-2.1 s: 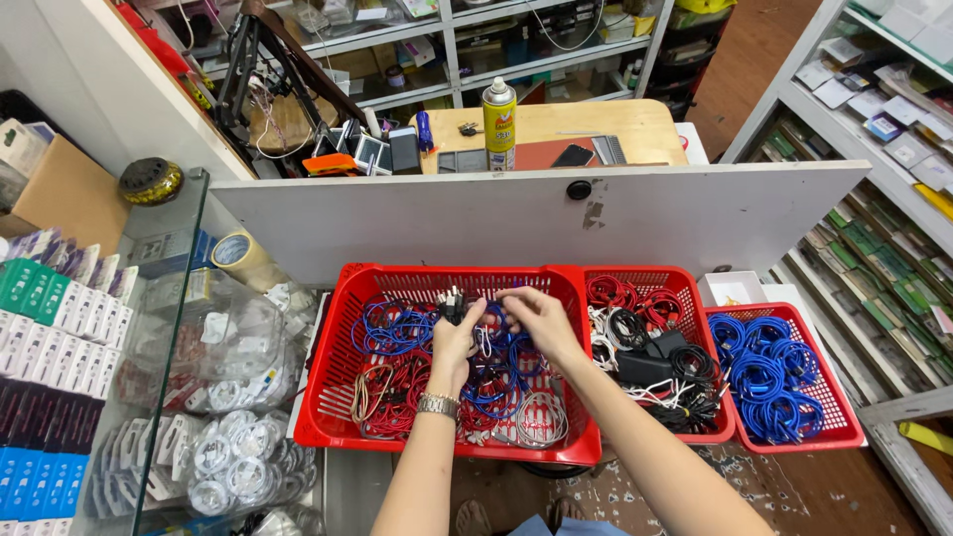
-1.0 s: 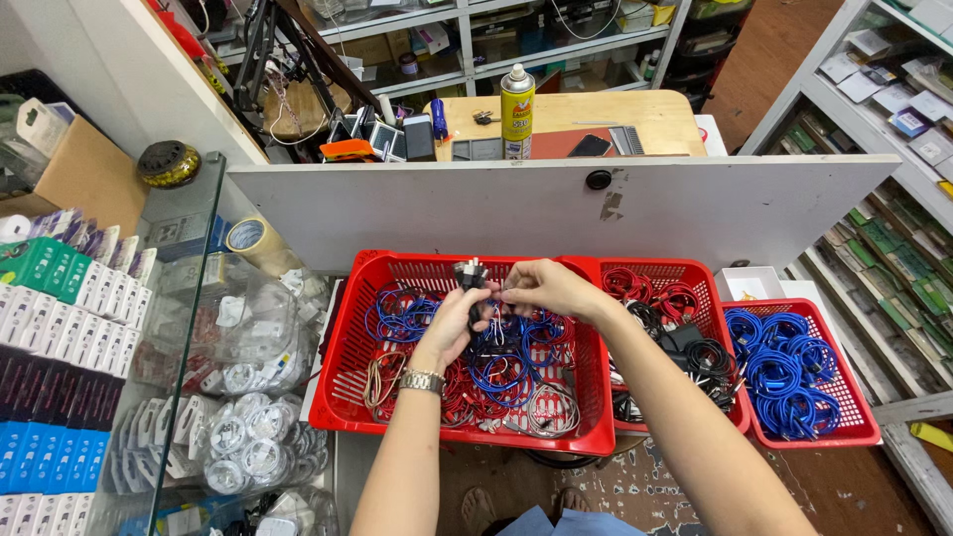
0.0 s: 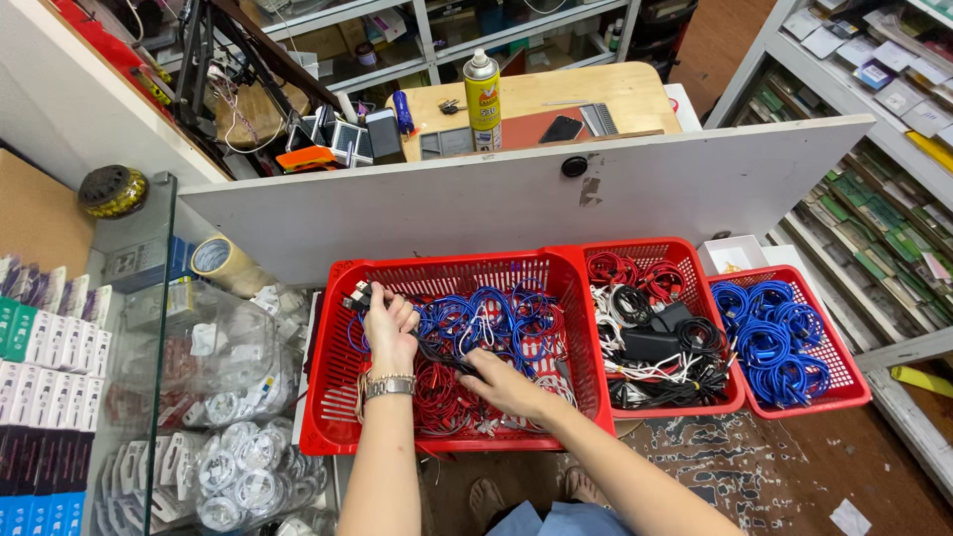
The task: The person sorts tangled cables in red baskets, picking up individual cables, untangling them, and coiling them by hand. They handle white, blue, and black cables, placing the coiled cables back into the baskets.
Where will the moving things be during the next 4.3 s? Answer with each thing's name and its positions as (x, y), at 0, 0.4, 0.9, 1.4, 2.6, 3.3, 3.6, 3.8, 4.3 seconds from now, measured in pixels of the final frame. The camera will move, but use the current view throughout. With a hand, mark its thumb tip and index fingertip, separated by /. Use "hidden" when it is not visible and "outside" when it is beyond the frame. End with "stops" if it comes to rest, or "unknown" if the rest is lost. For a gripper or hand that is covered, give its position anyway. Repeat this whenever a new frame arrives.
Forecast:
bundle of black USB cables: (381, 310) (391, 290) (419, 291) (419, 289) (429, 286) (459, 290) (439, 278) (404, 288) (386, 328)
short black USB cable: hidden hidden (537, 302) (509, 293) (437, 268) (477, 275) hidden hidden hidden
left hand: (371, 283)/(388, 297) (409, 282)/(414, 303) (434, 287)/(438, 309) (441, 289)/(451, 298) (445, 276)/(465, 273) (477, 287)/(493, 296) (451, 265)/(463, 282) (424, 260)/(418, 294) (332, 284)/(350, 314)
right hand: (461, 378)/(461, 361) (473, 326)/(480, 303) (537, 308)/(541, 304) (520, 287)/(515, 290) (544, 374)/(541, 375) (491, 277)/(489, 270) (469, 303)/(457, 284) (458, 343)/(467, 352) (478, 370)/(488, 387)

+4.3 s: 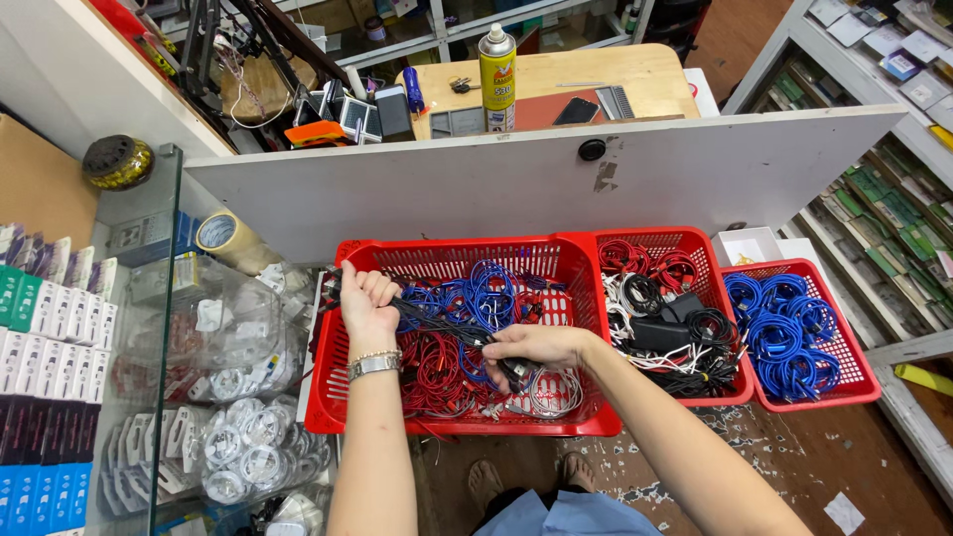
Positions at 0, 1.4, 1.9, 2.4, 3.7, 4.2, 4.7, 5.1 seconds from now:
bundle of black USB cables: (396, 305) (381, 267) (386, 271) (388, 275) (416, 260) (428, 288) (439, 277) (436, 263)
short black USB cable: hidden hidden (508, 279) (522, 278) (512, 246) (545, 228) (470, 261) (453, 252)
left hand: (341, 259)/(359, 290) (400, 258)/(398, 283) (407, 264)/(404, 290) (408, 268)/(404, 293) (435, 251)/(449, 266) (449, 283)/(456, 299) (477, 288)/(473, 272) (454, 258)/(462, 273)
right hand: (489, 350)/(499, 368) (530, 289)/(528, 276) (511, 288)/(505, 280) (514, 297)/(513, 288) (593, 233)/(581, 239) (610, 191)/(600, 191) (472, 265)/(467, 265) (455, 264)/(453, 243)

